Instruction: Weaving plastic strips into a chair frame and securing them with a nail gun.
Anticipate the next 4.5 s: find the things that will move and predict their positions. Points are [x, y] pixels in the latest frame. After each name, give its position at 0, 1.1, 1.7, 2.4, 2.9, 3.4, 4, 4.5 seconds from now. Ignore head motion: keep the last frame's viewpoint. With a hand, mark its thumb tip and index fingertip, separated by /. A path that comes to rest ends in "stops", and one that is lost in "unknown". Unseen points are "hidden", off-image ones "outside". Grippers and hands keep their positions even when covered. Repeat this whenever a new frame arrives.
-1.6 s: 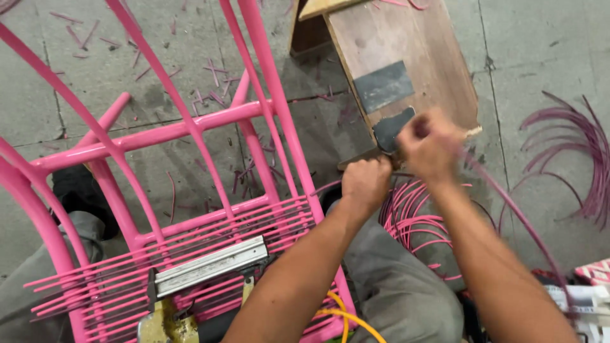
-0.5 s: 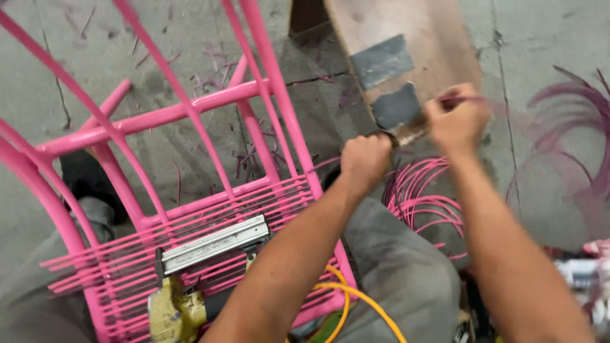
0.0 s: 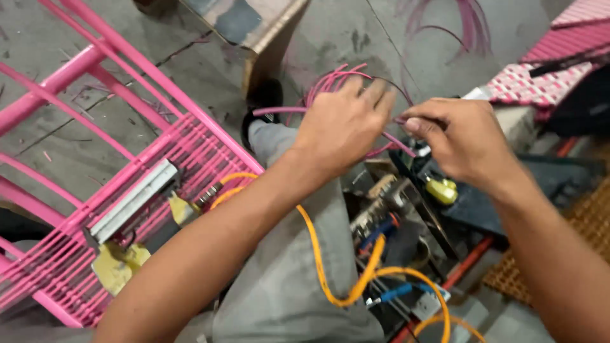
bunch of purple plastic strips: [386, 129] [211, 316] outside [150, 150] [149, 83] [136, 65] [129, 77] [132, 76]
knife with pale yellow handle: hidden hidden hidden hidden [320, 80] [266, 47] [262, 48] [261, 51]
left hand: [376, 118]/[381, 101] [335, 303]/[342, 293] [299, 320]/[294, 308] [3, 62]/[34, 25] [241, 43]/[238, 42] [231, 45]/[229, 47] [230, 52]/[234, 50] [228, 51]/[233, 45]
right hand: [409, 125]/[405, 115] [393, 286]/[396, 270] [395, 292]/[401, 289] [439, 247]/[437, 234] [319, 78]/[311, 70] [257, 41]/[266, 45] [251, 41]/[260, 42] [249, 45]/[259, 46]

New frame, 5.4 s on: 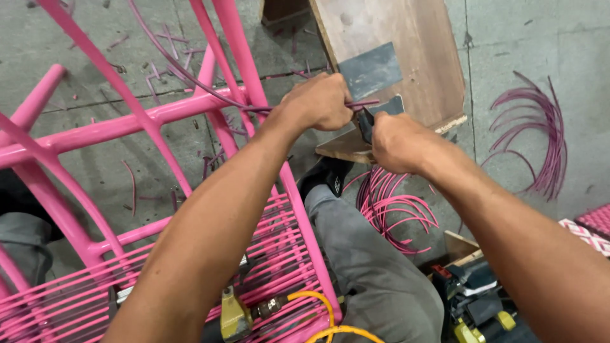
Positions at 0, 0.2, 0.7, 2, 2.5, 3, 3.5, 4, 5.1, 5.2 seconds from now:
bunch of purple plastic strips: [232, 103] [232, 106] [230, 102] [237, 244] [235, 201] [219, 235] outside [105, 289] [161, 180] [166, 188]
knife with pale yellow handle: [374, 126] [374, 127] [374, 121] [404, 85] stops
left hand: [344, 115]/[349, 110] [343, 115]/[347, 110] [339, 117]/[346, 112] [227, 254]/[241, 232] [227, 212]/[223, 204] [238, 207]/[242, 200] [251, 217]/[249, 208] [264, 215]/[266, 200] [261, 182]/[257, 175] [263, 182]/[258, 175]
right hand: [384, 138]/[385, 130] [386, 143]/[387, 134] [374, 133]/[384, 136] [262, 278]/[254, 240] [370, 155]/[355, 155] [255, 205]/[253, 205] [277, 207]/[268, 199] [275, 197]/[272, 184] [295, 171]/[293, 163] [289, 174]/[292, 164]

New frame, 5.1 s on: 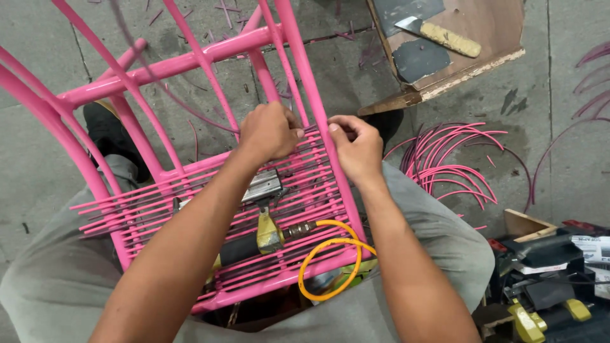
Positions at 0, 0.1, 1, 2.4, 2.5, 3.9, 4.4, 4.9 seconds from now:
bunch of purple plastic strips: [219, 127] [223, 135] [192, 192] [210, 113] [211, 118] [214, 117] stops
right hand: [332, 125]/[330, 120] [326, 128]/[330, 121] [355, 109]/[353, 111] [317, 125]/[329, 121] [317, 125]/[330, 122] [357, 107]/[351, 109] [251, 263]/[252, 232] [242, 265]/[222, 238]

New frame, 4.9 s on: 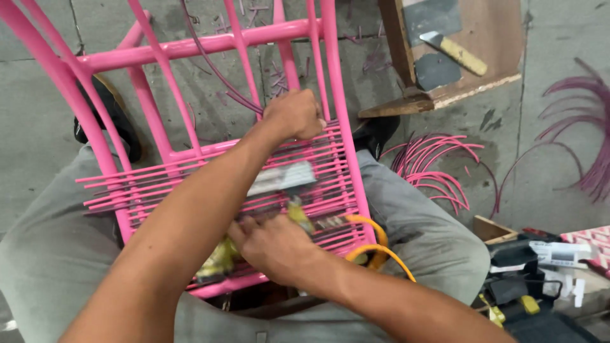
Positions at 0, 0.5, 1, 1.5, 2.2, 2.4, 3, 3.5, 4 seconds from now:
bunch of purple plastic strips: [236, 93] [246, 100] stops
yellow pneumatic nail gun with orange hose: [255, 225] [388, 174] [375, 150] [379, 152] [371, 153] stops
right hand: [255, 249]/[237, 220] [376, 171]/[377, 197] [391, 110]/[367, 157] [398, 115]/[367, 152] [390, 116]/[362, 157] [392, 114]/[363, 156] [391, 114]/[363, 155] [392, 115]/[365, 159] [388, 115]/[361, 156]

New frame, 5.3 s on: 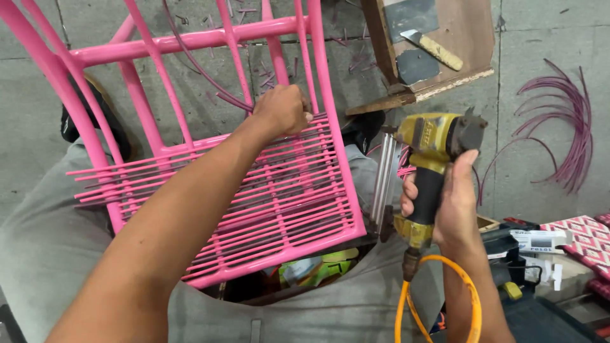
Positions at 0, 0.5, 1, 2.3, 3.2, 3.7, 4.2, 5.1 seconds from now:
bunch of purple plastic strips: [229, 96] [189, 109] [181, 120] [180, 127] [179, 103] [181, 130] [178, 123] [240, 110]
yellow pneumatic nail gun with orange hose: [424, 174] [423, 182] [408, 184] [389, 187] [292, 207] stops
left hand: [307, 120]/[306, 114] [256, 126]/[254, 123] [244, 126]/[242, 125] [248, 132]/[247, 128] [250, 117]/[243, 115] [255, 126]/[250, 124] [249, 131]/[245, 127] [250, 114]/[244, 115]
right hand: [480, 153]/[417, 165] [474, 162]/[409, 165] [457, 169]/[393, 173] [427, 175]/[378, 187] [306, 145]/[302, 136] [301, 115]/[297, 109] [416, 121]/[408, 121] [367, 115]/[360, 89]

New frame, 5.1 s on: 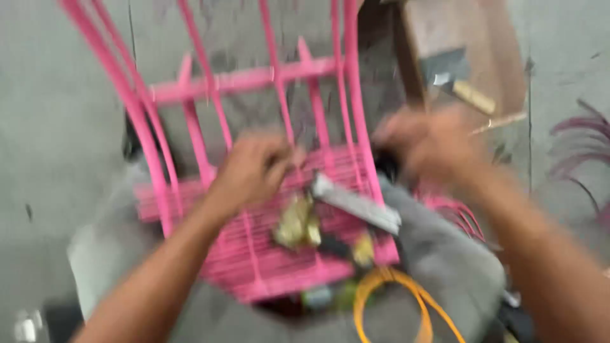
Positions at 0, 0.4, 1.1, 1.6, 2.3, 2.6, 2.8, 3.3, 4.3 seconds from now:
bunch of purple plastic strips: [281, 155] [311, 169] [366, 235] [307, 203] [359, 237] [294, 241] [298, 243] [298, 241] [362, 139]
knife with pale yellow handle: [467, 94] [467, 94] [467, 94] [467, 94] [467, 94] [467, 94] [467, 94] [467, 94] [474, 112]
left hand: [289, 158]/[284, 159] [297, 168]/[298, 169] [366, 253]/[355, 251] [304, 165]/[325, 173] [361, 247]/[371, 239] [368, 245]/[377, 241] [372, 250]/[379, 243] [376, 252]/[390, 244] [442, 139]/[434, 129]
right hand: [392, 160]/[386, 138] [451, 174]/[452, 168] [415, 226]/[396, 218] [367, 279]/[341, 264] [392, 248]/[386, 238] [398, 250]/[393, 240] [401, 250]/[394, 241] [402, 241]/[397, 239] [474, 118]/[483, 115]

